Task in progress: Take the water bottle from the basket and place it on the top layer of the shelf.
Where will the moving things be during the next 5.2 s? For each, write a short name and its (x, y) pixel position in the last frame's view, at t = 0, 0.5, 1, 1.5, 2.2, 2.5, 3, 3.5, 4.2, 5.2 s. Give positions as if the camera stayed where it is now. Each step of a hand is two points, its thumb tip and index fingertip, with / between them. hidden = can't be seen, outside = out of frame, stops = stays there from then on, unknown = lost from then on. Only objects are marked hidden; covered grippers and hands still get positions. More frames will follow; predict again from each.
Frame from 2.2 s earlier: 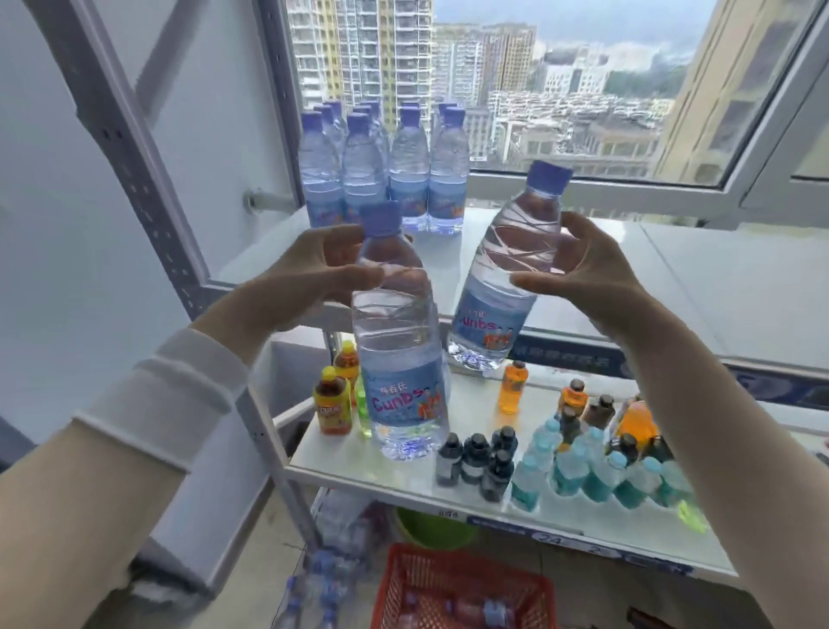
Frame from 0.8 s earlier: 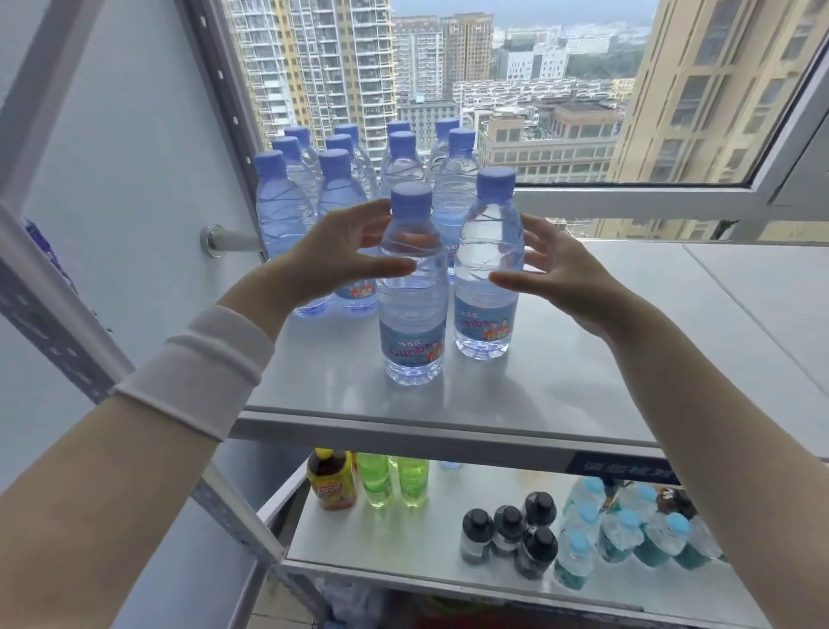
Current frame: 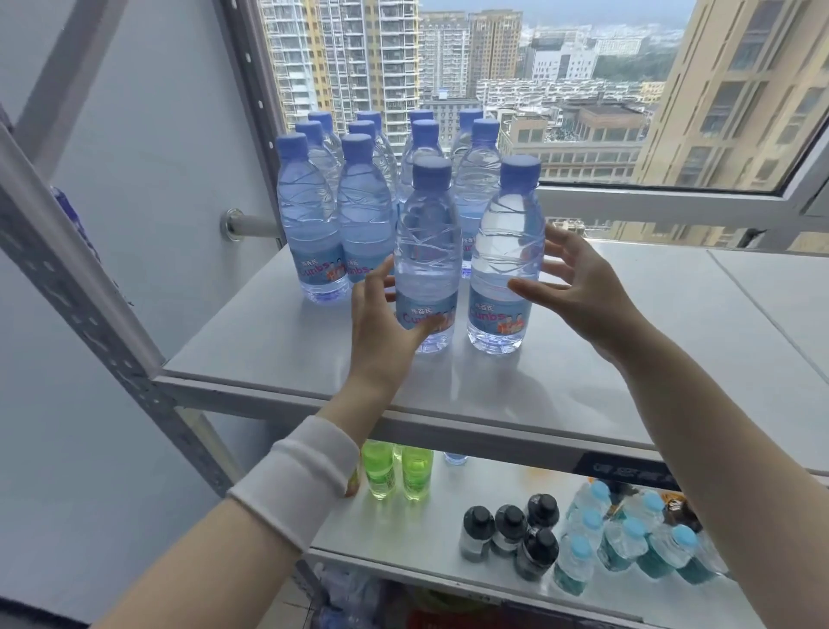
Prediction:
clear water bottle with blue cap: (427, 257) (434, 229) (433, 223) (432, 217) (431, 218) (431, 218) (431, 218) (431, 218) (431, 218) hidden
clear water bottle with blue cap: (506, 257) (506, 257) (507, 255) (507, 254) (506, 252) (497, 233) (489, 222) (488, 219) (488, 221) hidden
left hand: (446, 316)/(398, 258) (450, 282)/(403, 250) (446, 278)/(403, 272) (439, 273)/(406, 271) (437, 322)/(419, 289) (420, 352)/(411, 316) (413, 342)/(401, 308) (418, 339)/(409, 302) (436, 373)/(429, 336) outside
right hand: (508, 281)/(528, 224) (509, 285)/(534, 227) (502, 295)/(534, 237) (500, 300)/(534, 240) (481, 318)/(527, 276) (485, 291)/(517, 255) (483, 278)/(511, 242) (482, 274)/(510, 239) (509, 333)/(543, 290) outside

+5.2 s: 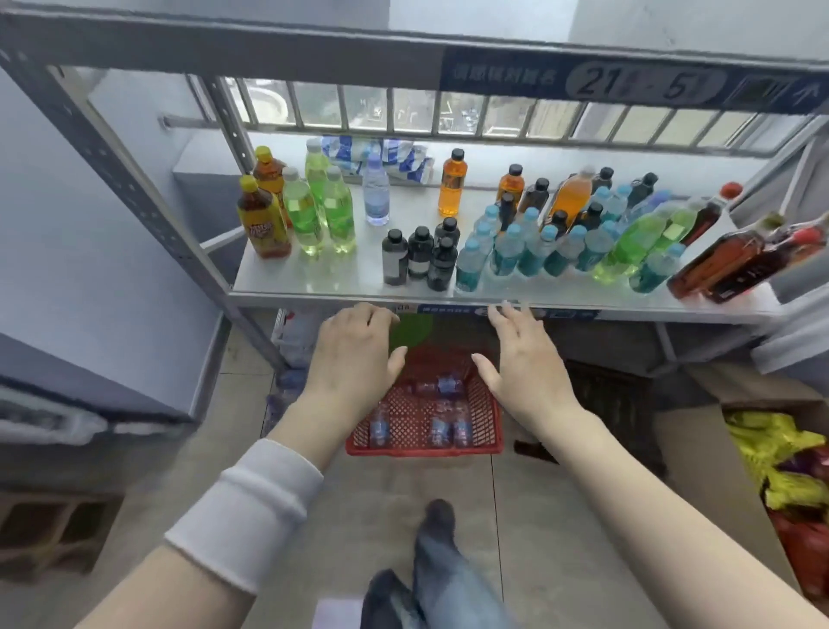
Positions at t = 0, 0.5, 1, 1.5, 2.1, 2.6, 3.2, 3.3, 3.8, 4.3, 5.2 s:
clear water bottle with blue cap: (378, 424) (378, 424) (378, 424) (382, 420) (393, 419) (398, 385) (398, 335) (396, 335) (351, 331) (221, 315) outside
clear water bottle with blue cap: (440, 425) (440, 425) (440, 425) (437, 423) (433, 422) (445, 387) (469, 343) (470, 345) (456, 330) (365, 312) outside
left hand: (406, 339)/(394, 311) (416, 433)/(406, 419) (394, 429)/(383, 422) (393, 433)/(372, 433) (400, 421)/(397, 423) (402, 395)/(403, 392) (402, 353)/(410, 347) (405, 356)/(413, 348) (352, 357)/(375, 344) (209, 366)/(249, 338) outside/(112, 13)
right hand: (472, 351)/(492, 301) (469, 430)/(480, 403) (440, 423)/(451, 426) (431, 421)/(448, 430) (425, 419)/(431, 423) (440, 383)/(439, 394) (466, 331)/(448, 342) (468, 334)/(448, 344) (453, 319)/(438, 321) (345, 305)/(363, 297) outside

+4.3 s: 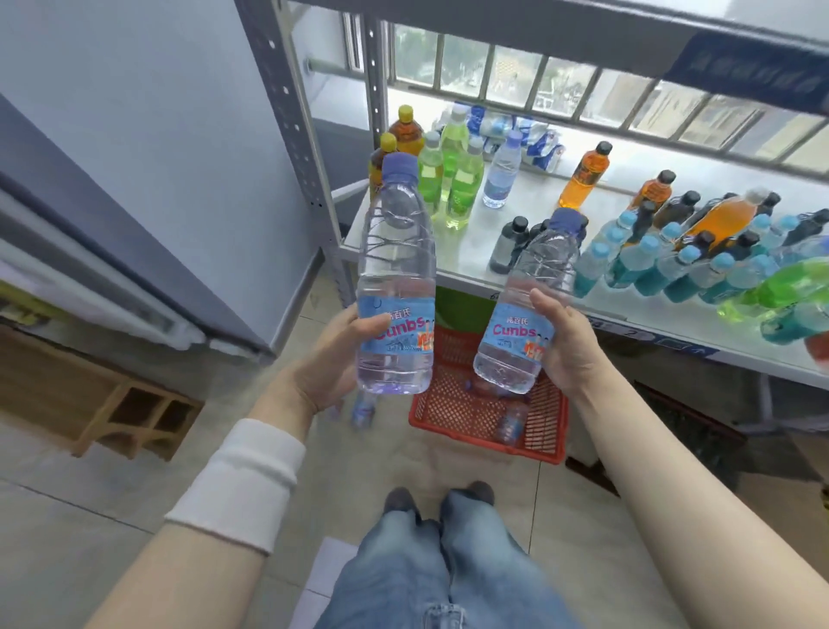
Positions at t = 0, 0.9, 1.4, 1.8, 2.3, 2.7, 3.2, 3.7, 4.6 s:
clear water bottle with blue cap: (396, 278) outside outside outside outside outside outside outside outside
clear water bottle with blue cap: (528, 305) outside outside outside outside outside outside stops
left hand: (405, 330)/(420, 307) outside outside outside outside outside outside outside outside
right hand: (528, 297)/(513, 287) outside outside outside outside outside outside outside outside

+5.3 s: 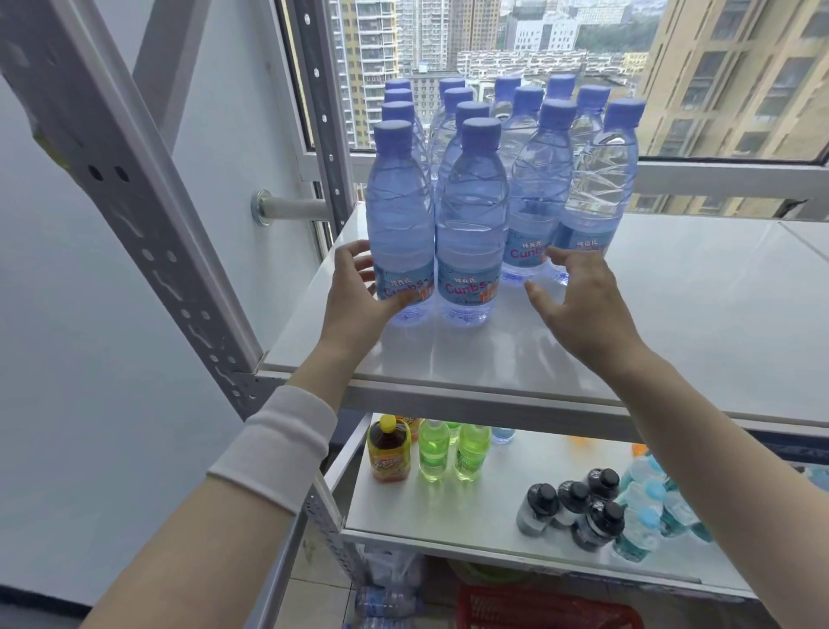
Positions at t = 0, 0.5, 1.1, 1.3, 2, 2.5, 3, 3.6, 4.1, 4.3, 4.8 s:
clear water bottle with blue cap: (400, 226) (383, 228) stops
left hand: (422, 285)/(372, 243) (430, 350)/(397, 303) outside outside outside outside outside outside outside outside outside
right hand: (528, 282)/(551, 246) (567, 362)/(590, 310) outside outside outside outside outside outside outside outside outside

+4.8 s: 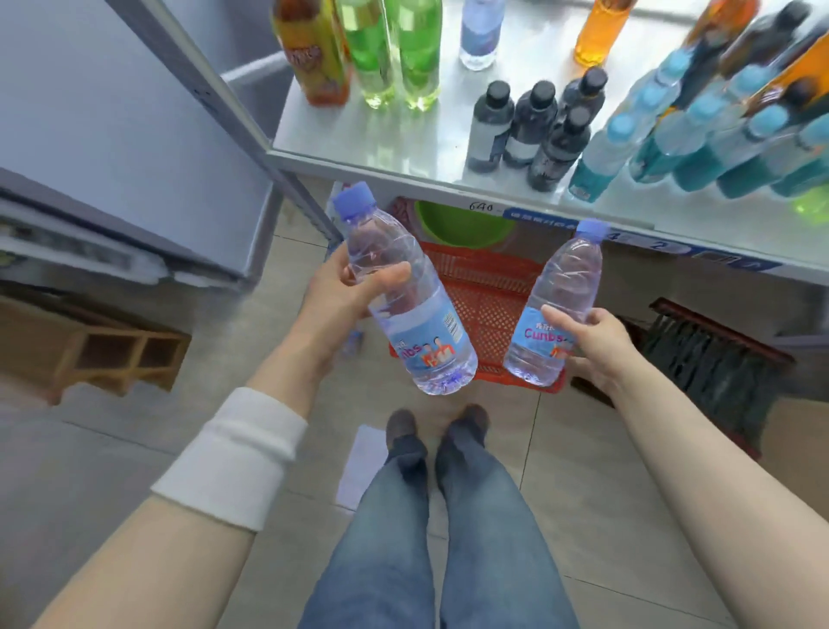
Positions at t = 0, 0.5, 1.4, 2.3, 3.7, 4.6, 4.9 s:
clear water bottle with blue cap: (408, 293) (133, 272) hidden hidden hidden hidden hidden
clear water bottle with blue cap: (556, 306) (464, 212) hidden hidden hidden hidden hidden
left hand: (410, 277)/(398, 246) (76, 225)/(74, 112) unknown
right hand: (539, 308)/(550, 311) (439, 232)/(475, 213) unknown

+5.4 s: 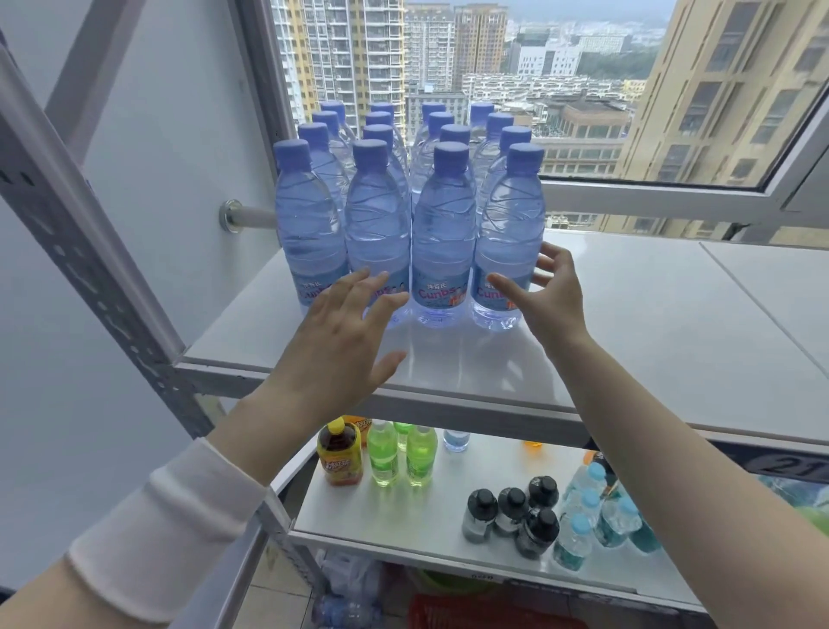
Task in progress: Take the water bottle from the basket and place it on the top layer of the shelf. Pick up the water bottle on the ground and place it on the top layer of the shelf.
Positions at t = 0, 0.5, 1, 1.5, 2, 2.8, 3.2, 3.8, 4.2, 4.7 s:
left hand: (391, 359)/(393, 301) (406, 397)/(408, 339) (364, 623)/(364, 542) outside outside outside outside outside outside outside
right hand: (488, 274)/(532, 244) (514, 325)/(578, 286) (471, 591)/(517, 522) outside outside outside outside outside outside outside

